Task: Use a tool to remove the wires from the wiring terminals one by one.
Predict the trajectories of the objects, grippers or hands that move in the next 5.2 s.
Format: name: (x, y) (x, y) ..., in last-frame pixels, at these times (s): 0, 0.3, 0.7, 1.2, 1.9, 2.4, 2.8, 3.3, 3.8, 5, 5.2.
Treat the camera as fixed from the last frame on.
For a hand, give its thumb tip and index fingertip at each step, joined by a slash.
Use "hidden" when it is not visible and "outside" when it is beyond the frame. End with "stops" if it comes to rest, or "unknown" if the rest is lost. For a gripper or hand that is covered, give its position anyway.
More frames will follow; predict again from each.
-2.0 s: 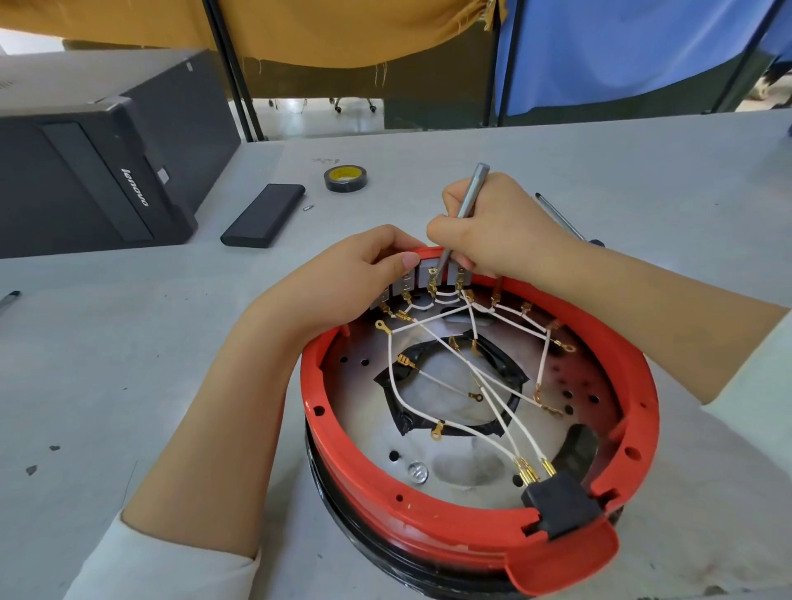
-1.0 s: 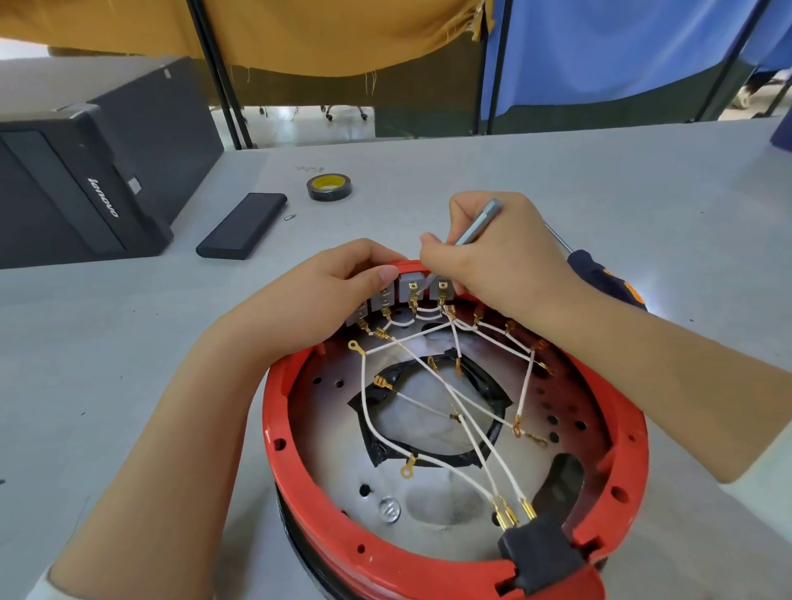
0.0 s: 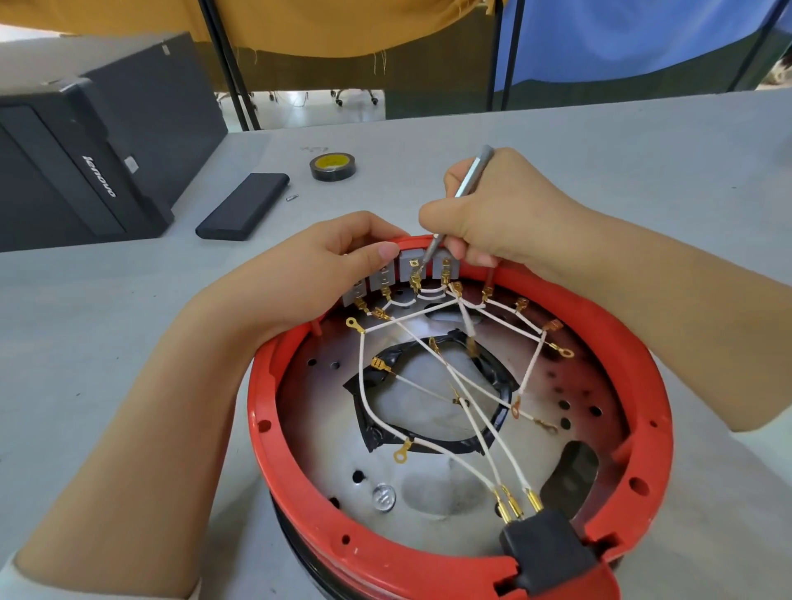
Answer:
small silver screwdriver: (458, 200) (465, 200) (454, 214) (472, 194) (493, 211) (482, 211) (478, 202) (476, 196) (478, 200) (469, 232) (462, 253)
red and black cooker base: (458, 421) (461, 420) (462, 420) (460, 416) (460, 414) (465, 414) (467, 415) (471, 416) (471, 416) (479, 414) (480, 413)
short white wire with brass terminals: (467, 319) (467, 319) (467, 319) (467, 319) (467, 319) (467, 319) (467, 319) (467, 319) (467, 319) (422, 332) (425, 338)
left hand: (399, 244)/(417, 248) (398, 242)/(418, 244) (397, 239)/(418, 241) (394, 239)/(418, 242) (387, 232)/(400, 241) (408, 220)/(427, 231) (406, 222)/(427, 229) (407, 224)/(433, 232) (405, 226)/(434, 233) stops
right hand: (428, 218)/(452, 219) (430, 213)/(452, 222) (424, 226)/(452, 231) (435, 202)/(467, 211) (464, 206)/(488, 224) (443, 201)/(473, 221) (449, 210)/(472, 219) (450, 210)/(477, 217) (450, 206)/(472, 219) (407, 269)/(409, 263) (408, 300)/(411, 275)

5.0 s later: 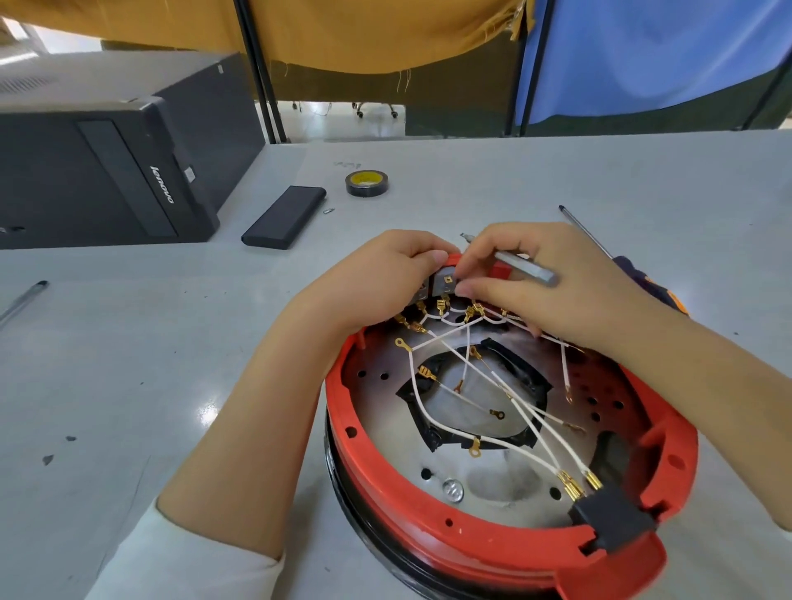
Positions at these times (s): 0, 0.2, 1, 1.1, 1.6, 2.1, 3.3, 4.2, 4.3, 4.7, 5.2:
small silver screwdriver: (511, 260) (503, 277) (516, 263) (521, 250) (554, 178) (527, 187) (487, 387) (509, 304) (516, 289) (521, 285) (600, 236)
short white wire with brass terminals: (468, 346) (468, 353) (474, 303) (465, 284) (493, 198) (459, 229) stops
short white wire with brass terminals: (460, 395) (460, 395) (460, 395) (460, 395) (460, 395) (460, 395) (460, 395) (459, 314) (459, 307) (472, 305) (509, 278)
long white wire with brass terminals: (488, 375) (488, 375) (488, 375) (488, 375) (488, 375) (488, 375) (451, 386) (448, 319) (451, 313) (466, 312) (530, 265)
right hand: (451, 288)/(454, 284) (450, 316)/(455, 294) (461, 276)/(487, 261) (463, 262)/(489, 250) (508, 206)/(527, 182) (489, 191)/(499, 193) (475, 394)/(450, 388) (486, 307)/(508, 324) (481, 301)/(517, 314) (483, 292)/(517, 307) (531, 260)/(589, 256)

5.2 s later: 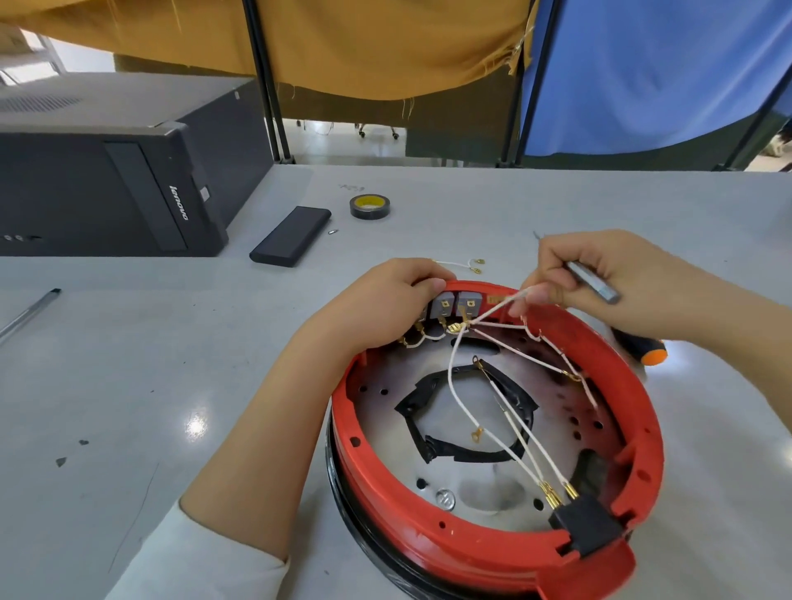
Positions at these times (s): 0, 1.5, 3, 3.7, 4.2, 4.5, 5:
small silver screwdriver: (582, 272) (527, 236) (491, 215) (553, 242) (477, 295) (472, 293) (465, 296)
red and black cooker base: (495, 439) (498, 432) (497, 431) (482, 440) (492, 453) (497, 457) (502, 457)
short white wire with brass terminals: (501, 306) (463, 237) (455, 250) stops
long white wire with brass terminals: (520, 296) (480, 263) (421, 259) stops
left hand: (440, 274)/(460, 280) (478, 286)/(469, 302) (442, 278)/(460, 278) (431, 274)/(447, 284) (439, 283)/(462, 290) stops
right hand: (521, 290)/(571, 289) (495, 246)/(515, 244) (456, 218)/(478, 222) (517, 196)/(482, 245) (434, 271)/(482, 288) (431, 283)/(475, 290) (432, 272)/(473, 290)

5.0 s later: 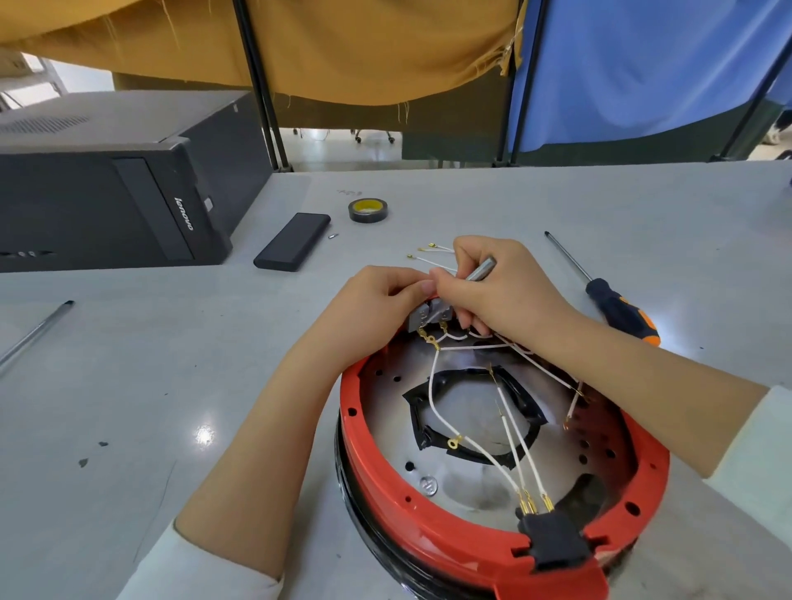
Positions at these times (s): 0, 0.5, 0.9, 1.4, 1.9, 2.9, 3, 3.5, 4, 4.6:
small silver screwdriver: (460, 291) (451, 277) (451, 281) (446, 274) (445, 275) (443, 275) (444, 276) (489, 290) (483, 289) (478, 272)
right hand: (428, 270)/(468, 285) (426, 260)/(449, 280) (424, 265)/(456, 280) (424, 264)/(452, 274) (423, 263)/(451, 274) (424, 265)/(448, 276) (423, 266)/(447, 277) (459, 269)/(492, 285) (455, 268)/(491, 289) (458, 265)/(482, 272)

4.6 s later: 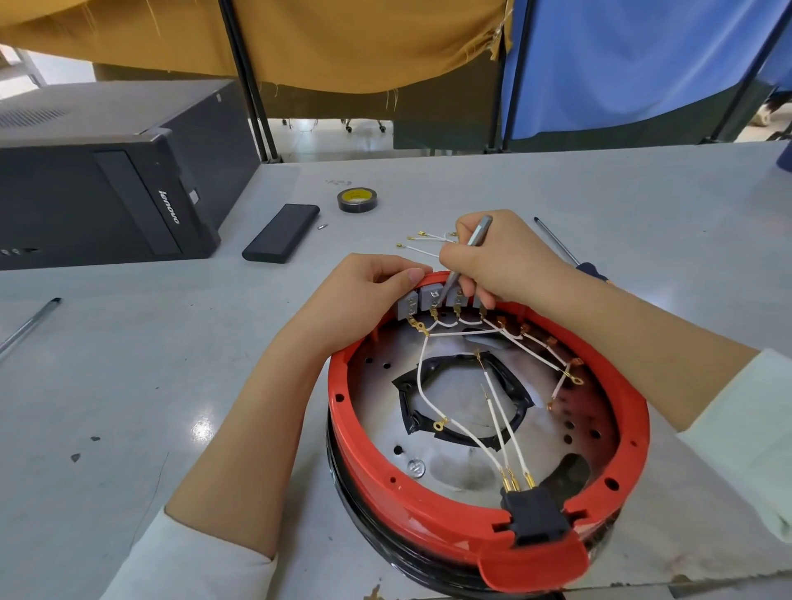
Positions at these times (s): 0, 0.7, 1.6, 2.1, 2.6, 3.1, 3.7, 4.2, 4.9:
small silver screwdriver: (464, 259) (463, 258) (495, 270) (492, 262) (489, 259) (489, 264) (523, 271) (519, 275) (513, 271)
left hand: (420, 265)/(438, 271) (417, 265)/(436, 267) (441, 261)/(454, 268) (441, 261)/(456, 265) (444, 263)/(458, 264) (442, 263)/(455, 267) (440, 262)/(452, 269) stops
right hand: (445, 253)/(468, 258) (441, 242)/(464, 254) (470, 258)/(497, 272) (465, 254)/(492, 267) (469, 256)/(490, 264) (470, 248)/(492, 263) (479, 267)/(516, 279) (496, 265)/(524, 278) (496, 264)/(516, 275)

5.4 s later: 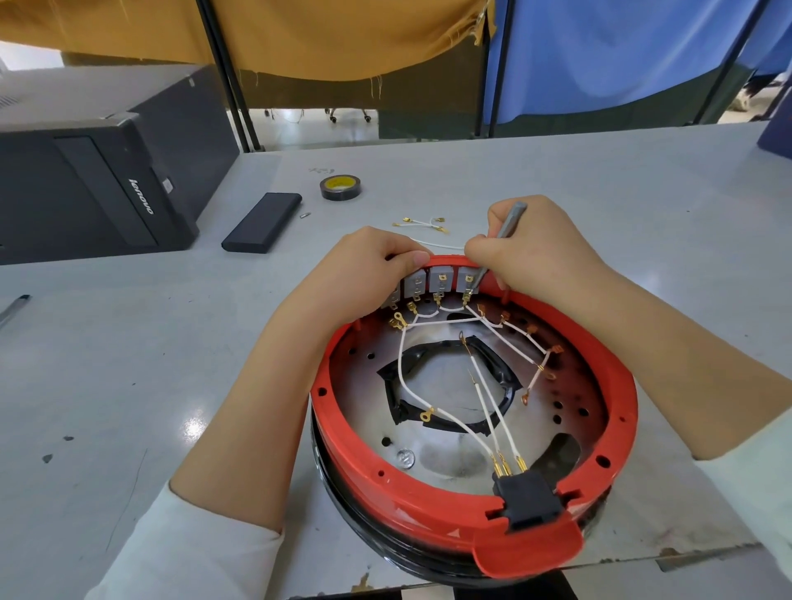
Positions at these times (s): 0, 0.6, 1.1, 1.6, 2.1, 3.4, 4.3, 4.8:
small silver screwdriver: (497, 246) (495, 242) (514, 252) (479, 324) (486, 324) (581, 176) (592, 188) (523, 143)
white wire harness with several brass connectors: (467, 307) (467, 307) (467, 307) (459, 335) (456, 335) (463, 205) (506, 240) (472, 163)
left hand: (423, 248)/(434, 254) (421, 246)/(431, 251) (424, 247)/(435, 255) (425, 247)/(433, 251) (425, 248)/(434, 254) (422, 250)/(434, 256) (448, 260)/(451, 253) (427, 258)/(442, 251)
right hand: (481, 247)/(494, 250) (476, 243)/(501, 250) (444, 252)/(452, 284) (442, 343)/(470, 326) (454, 357)/(473, 321) (517, 192)/(542, 177) (532, 228)/(565, 215) (479, 161)/(493, 146)

